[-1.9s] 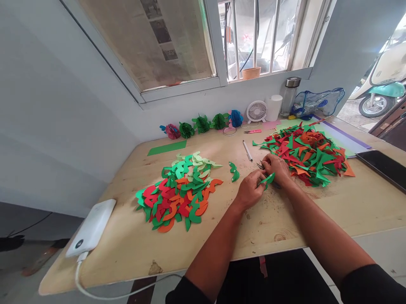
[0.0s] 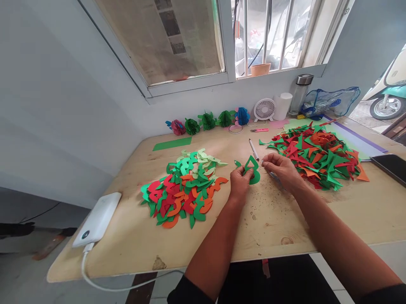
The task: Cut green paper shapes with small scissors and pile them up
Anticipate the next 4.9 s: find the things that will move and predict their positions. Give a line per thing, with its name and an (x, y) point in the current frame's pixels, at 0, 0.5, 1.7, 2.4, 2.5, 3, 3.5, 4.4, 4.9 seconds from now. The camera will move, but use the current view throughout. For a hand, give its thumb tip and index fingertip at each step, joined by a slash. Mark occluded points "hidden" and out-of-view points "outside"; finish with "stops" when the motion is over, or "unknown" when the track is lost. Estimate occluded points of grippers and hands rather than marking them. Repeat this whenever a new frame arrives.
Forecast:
green paper cutout: (252, 170) (253, 170) (253, 175) (255, 177) stops
right hand: (262, 163)/(263, 163) (259, 168)/(259, 167) (259, 169)/(257, 169) (259, 170)/(257, 171) (259, 170)/(257, 171) (260, 171)/(257, 171) (260, 171)/(256, 172) (258, 174)/(252, 171) (259, 174)/(253, 172)

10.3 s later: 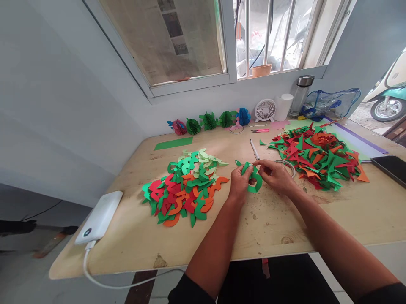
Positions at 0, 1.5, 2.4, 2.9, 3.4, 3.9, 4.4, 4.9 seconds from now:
green paper cutout: (254, 177) (251, 177) (249, 176) (249, 175) (249, 170) (251, 166) (249, 168) (248, 168)
right hand: (261, 173)/(253, 168) (256, 175)/(249, 170) (258, 176)/(251, 173) (257, 189)/(249, 190) (258, 183)/(251, 184) (259, 180)/(253, 179) (258, 179)/(253, 178) (260, 176)/(255, 174)

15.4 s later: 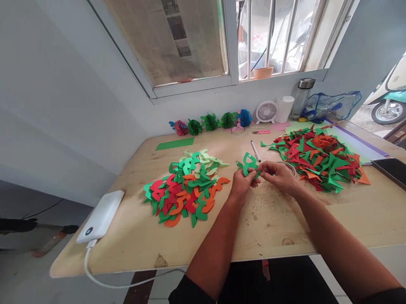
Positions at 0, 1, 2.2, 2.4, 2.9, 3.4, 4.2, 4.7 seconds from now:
right hand: (261, 174)/(257, 173) (261, 174)/(257, 172) (261, 169)/(260, 168) (261, 169)/(259, 168) (262, 170)/(258, 165) (262, 171)/(256, 165) (261, 168)/(259, 163) (261, 169)/(259, 162)

